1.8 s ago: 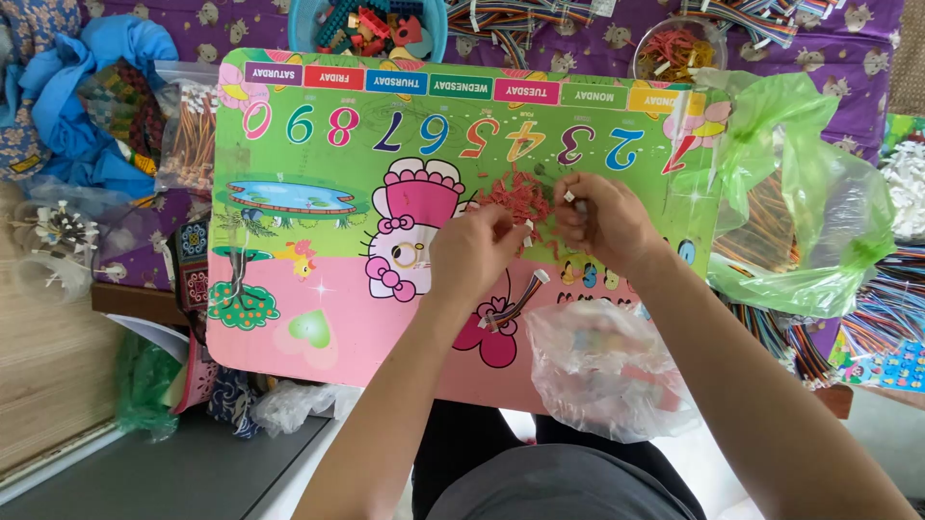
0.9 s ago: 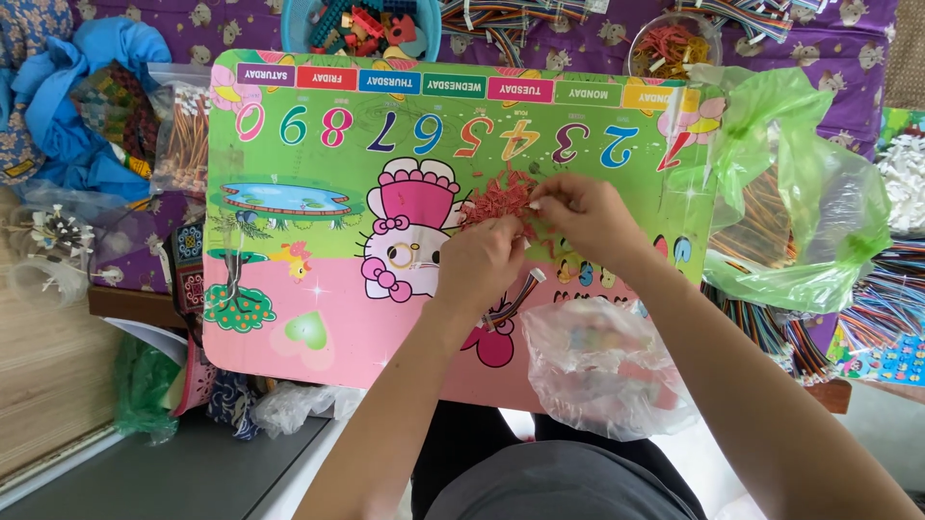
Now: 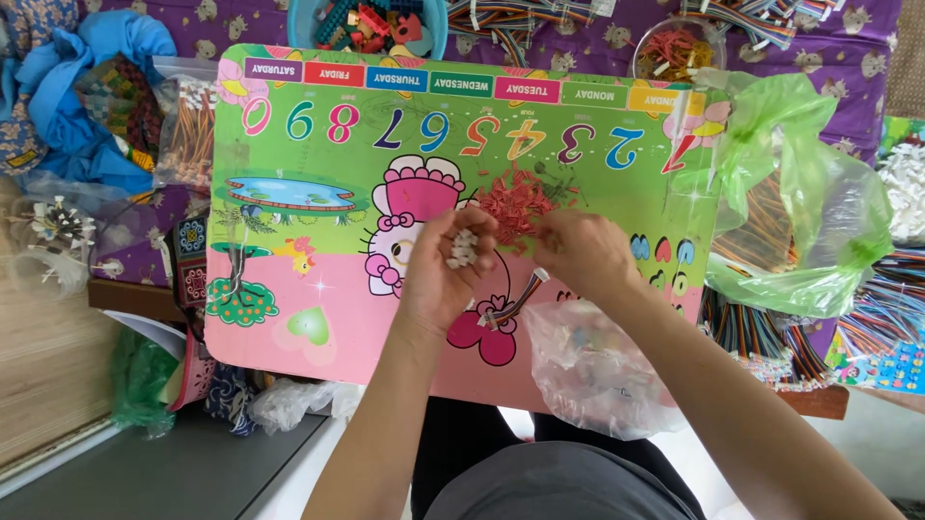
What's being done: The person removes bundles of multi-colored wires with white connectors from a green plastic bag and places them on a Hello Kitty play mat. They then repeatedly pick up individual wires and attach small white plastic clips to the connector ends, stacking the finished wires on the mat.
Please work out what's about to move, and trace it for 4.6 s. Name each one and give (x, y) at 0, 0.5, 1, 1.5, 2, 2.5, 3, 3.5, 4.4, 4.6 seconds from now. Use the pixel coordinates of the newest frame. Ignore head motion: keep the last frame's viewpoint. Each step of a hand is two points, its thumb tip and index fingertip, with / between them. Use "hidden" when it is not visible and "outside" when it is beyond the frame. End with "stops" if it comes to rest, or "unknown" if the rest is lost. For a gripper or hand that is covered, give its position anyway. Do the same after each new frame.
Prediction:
clear plastic bag: (600, 368) (600, 368) (600, 368) (600, 368) (600, 368) (622, 376) (631, 368) (622, 364) (623, 368) (624, 373)
handful of small white connectors: (462, 248) (479, 274) (488, 277) (522, 287) (507, 276) (608, 386) (631, 359) (628, 362) hidden hidden
short ribbon cable with white ends: (517, 300) (517, 300) (517, 300) (517, 300) (517, 300) (517, 300) (517, 300) (523, 302) (617, 378) (621, 371)
left hand: (455, 214)/(481, 217) (487, 238)/(505, 237) (500, 241)/(515, 245) (512, 232)/(551, 251) (510, 235)/(532, 246) (644, 374)/(657, 383) (647, 376)/(603, 335) (510, 332)/(503, 325) (566, 434)/(563, 419) (497, 355)/(498, 335)
right hand: (531, 252)/(544, 241) (542, 244)/(547, 238) (567, 259)/(574, 239) (535, 278)/(525, 269) (620, 340)/(600, 279) (660, 328)/(636, 315) (654, 367)/(667, 324) (679, 352)/(665, 315) (649, 400)/(684, 307) (685, 347)/(680, 338)

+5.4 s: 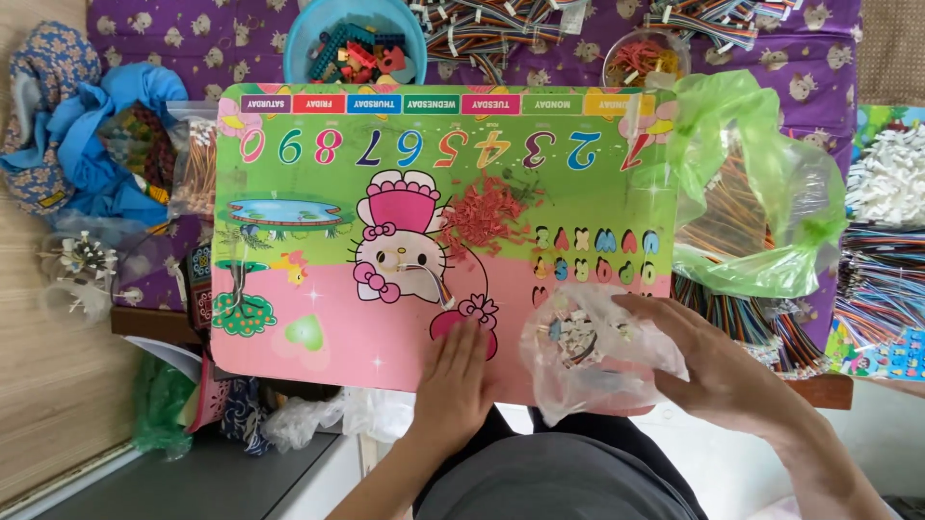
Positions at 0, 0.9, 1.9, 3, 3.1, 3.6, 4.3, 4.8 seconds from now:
clear plastic bag: (596, 351) (615, 358) (664, 378) (744, 337) (758, 323) (924, 290) (828, 226) (828, 226)
green plastic bag: (752, 188) (752, 188) (752, 188) (752, 188) (752, 188) (750, 180) (727, 175) (687, 223)
short ribbon cable with white ends: (581, 347) (610, 340) hidden hidden hidden hidden hidden hidden
left hand: (500, 380)/(484, 330) (561, 262)/(563, 264) (613, 455)/(620, 440) (743, 367)/(768, 346) (738, 339)/(766, 339) (742, 209)/(752, 219) (744, 216)/(737, 206) (708, 254)/(713, 258)
right hand: (646, 368)/(619, 304) (656, 352)/(652, 327) (708, 385)/(698, 388) (735, 370)/(749, 371) (750, 367)/(753, 365) outside outside (662, 240)/(665, 234)

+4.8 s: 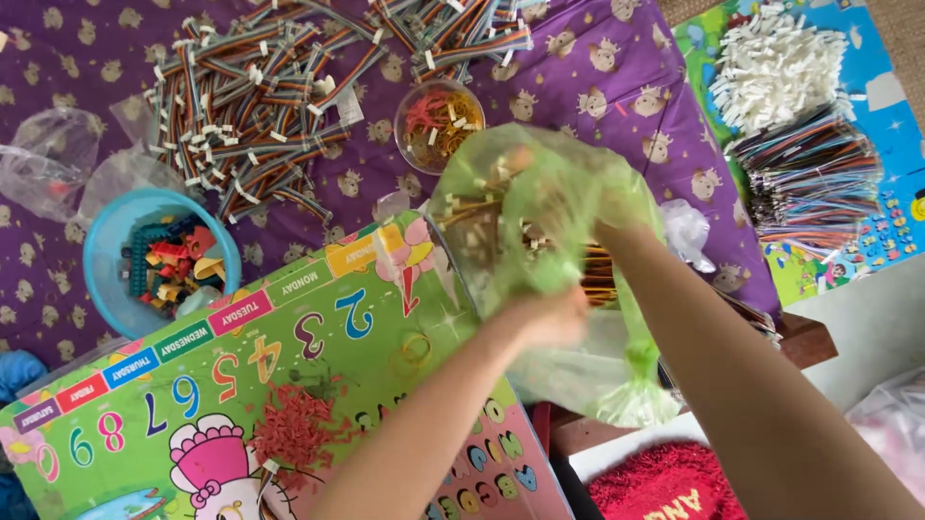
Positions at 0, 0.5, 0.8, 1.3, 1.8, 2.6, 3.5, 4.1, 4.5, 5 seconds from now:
green plastic bag: (556, 260) (557, 242) (556, 244) (562, 242) (587, 228) (561, 297) (561, 297) (538, 291) (522, 282) (515, 251)
large bundle of orange wires with white connectors: (581, 263) (522, 247) (516, 261) (540, 237) (667, 246) (356, 469) (389, 474) (378, 483) (394, 448) (394, 448)
smaller bundle of orange wires with white connectors: hidden hidden hidden hidden hidden hidden (415, 346) (415, 346) (441, 286) (486, 215)
left hand: (563, 329)/(576, 320) (522, 167)/(520, 190) (517, 185)/(510, 218) (512, 148)/(517, 159) (484, 83)/(504, 87) outside/(393, 464) (367, 495)/(343, 458) outside/(238, 481) (477, 315)/(458, 247) (454, 252)/(443, 189)
right hand: (533, 302)/(538, 287) (545, 305)/(544, 240) (547, 303)/(539, 207) (553, 292)/(557, 232) (598, 342)/(603, 276) outside/(444, 384) outside/(454, 458) (537, 266)/(526, 256) (472, 190)/(494, 170) (495, 248)/(489, 206)

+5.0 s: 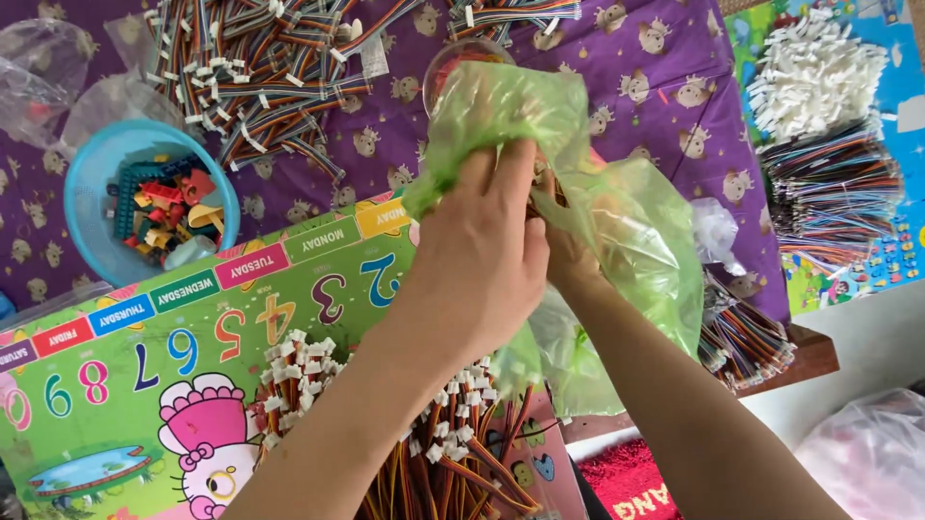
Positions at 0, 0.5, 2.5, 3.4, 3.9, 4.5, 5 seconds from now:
green plastic bag: (578, 231) (580, 222) (673, 222) (662, 293) (699, 278) (678, 309) (678, 309)
large bundle of orange wires with white connectors: (419, 441) (419, 441) (419, 441) (419, 441) (419, 441) (419, 441) (376, 496)
smaller bundle of orange wires with white connectors: (549, 188) (558, 186) (835, 329) outside outside outside hidden
left hand: (535, 223)/(530, 150) (534, 198)/(532, 134) (625, 174)/(593, 153) (620, 300)/(650, 289) (675, 323)/(677, 335) (555, 411)/(570, 396) outside
right hand: (524, 228)/(525, 183) (562, 218)/(560, 210) (782, 327)/(775, 327) (899, 394)/(881, 382) outside outside outside

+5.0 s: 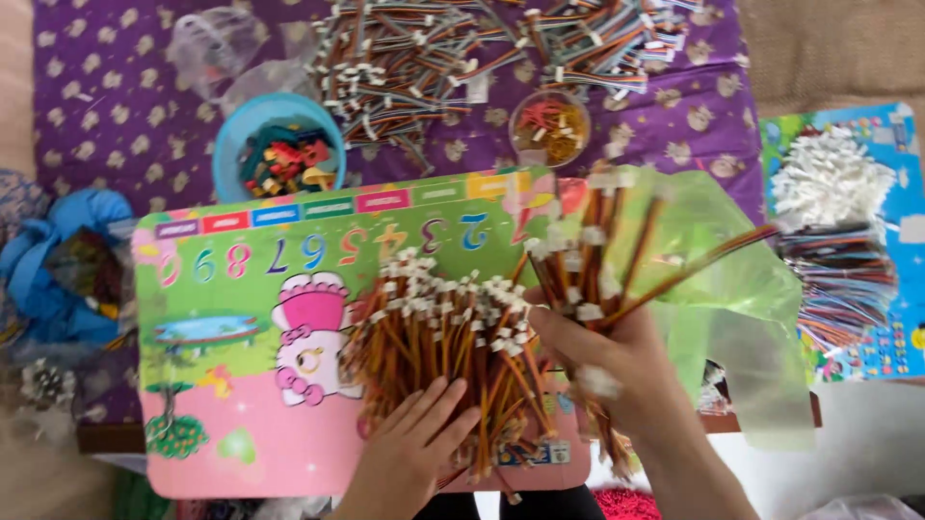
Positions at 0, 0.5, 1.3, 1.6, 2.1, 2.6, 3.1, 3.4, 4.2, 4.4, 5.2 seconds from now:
large bundle of orange wires with white connectors: (441, 354) (411, 341) (437, 353) (440, 349) (423, 352) (415, 346) (418, 343) (417, 342) (398, 344) (415, 342) (392, 357)
smaller bundle of orange wires with white connectors: (600, 311) (445, 340) hidden hidden hidden hidden hidden hidden hidden hidden hidden
short ribbon cable with white ends: hidden hidden hidden hidden hidden (311, 375) (311, 375) (311, 375) (311, 375) (311, 375) (175, 381)
pile of red rubber scraps: hidden hidden hidden hidden (345, 306) (345, 306) (362, 300) (380, 300) (339, 310) (327, 304) (329, 311)
left hand: (442, 447)/(475, 411) (460, 371)/(463, 324) (446, 351)/(410, 306) (389, 344)/(343, 304) (401, 344)/(359, 328) (442, 384)/(437, 353) (364, 340)/(346, 272) (392, 335)/(389, 251) (347, 310)/(349, 295) (321, 325)/(309, 331) (229, 370)/(199, 331)
right hand: (534, 315)/(529, 294) (412, 347)/(457, 287) (567, 388)/(586, 375) (527, 369)/(584, 354) (425, 355)/(539, 325) (373, 333)/(487, 313) (427, 339)/(527, 326) (423, 339)/(520, 326) (413, 350)/(513, 325) (432, 348)/(527, 323) (427, 372)/(520, 321)

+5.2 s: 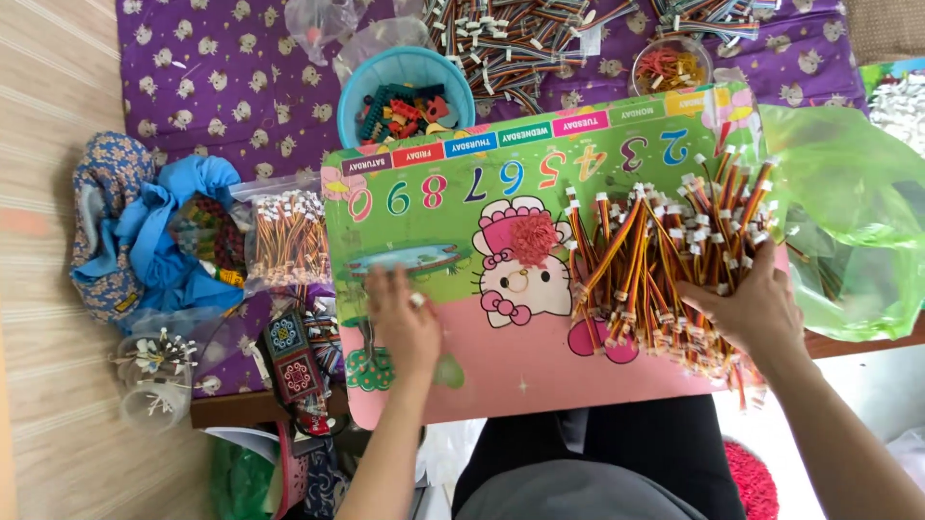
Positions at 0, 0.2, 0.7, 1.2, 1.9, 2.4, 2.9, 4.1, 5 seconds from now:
large bundle of orange wires with white connectors: (668, 267) (674, 278) (700, 279) stops
short ribbon cable with white ends: (415, 300) (506, 293) (508, 257) (526, 275) (581, 332) (613, 388) (616, 384) (569, 364) (549, 277)
single orange wire with white connector: hidden hidden hidden hidden (600, 310) (500, 318) (607, 348) hidden hidden
left hand: (417, 304)/(398, 262) (492, 293)/(491, 244) (491, 257)/(504, 244) (488, 248)/(495, 235) (580, 322)/(598, 299) (583, 353)/(618, 332) (632, 394)/(630, 338) (568, 367)/(567, 359) (537, 281)/(543, 268)
right hand: (675, 290)/(775, 237) (672, 298)/(783, 243) (664, 204)/(646, 195) (617, 199)/(621, 205) (619, 310)/(616, 297) (616, 348)/(596, 352) (622, 350)/(599, 350) (635, 349)/(614, 343) (701, 325)/(688, 309)

